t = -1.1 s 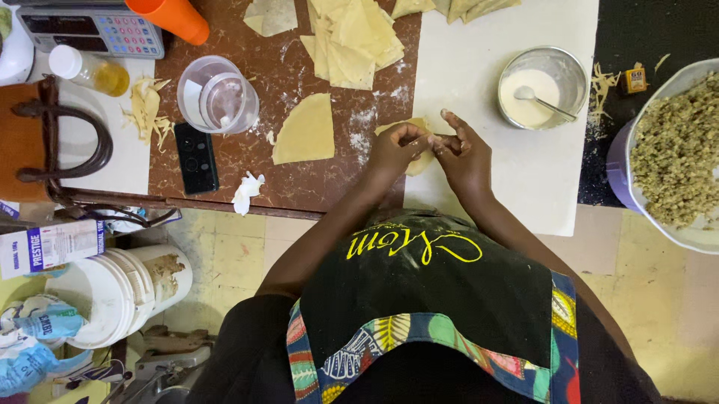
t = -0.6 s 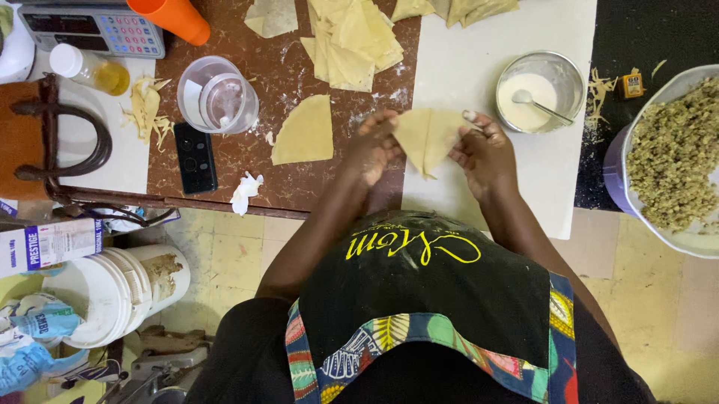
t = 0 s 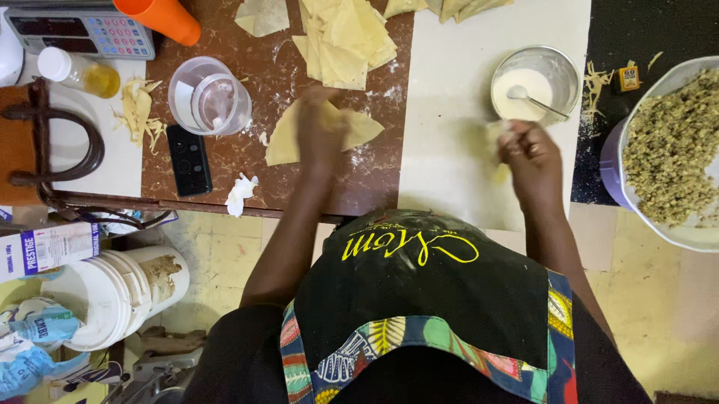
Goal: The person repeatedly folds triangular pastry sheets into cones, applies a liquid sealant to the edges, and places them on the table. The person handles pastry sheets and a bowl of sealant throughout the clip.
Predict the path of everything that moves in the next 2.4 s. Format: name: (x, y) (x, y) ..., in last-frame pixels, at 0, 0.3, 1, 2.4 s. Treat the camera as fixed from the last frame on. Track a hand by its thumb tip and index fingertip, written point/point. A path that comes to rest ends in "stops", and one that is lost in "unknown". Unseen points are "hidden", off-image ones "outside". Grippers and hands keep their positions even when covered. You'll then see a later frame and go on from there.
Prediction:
triangular pastry sheet: (497, 147) (446, 172) (476, 159) (462, 162)
left hand: (340, 114)/(330, 95) (431, 151)/(434, 138) (425, 145)/(432, 136) (417, 155)/(417, 148)
right hand: (509, 134)/(517, 125) (490, 150)/(493, 137) (522, 160)/(526, 144) (524, 148)/(532, 153)

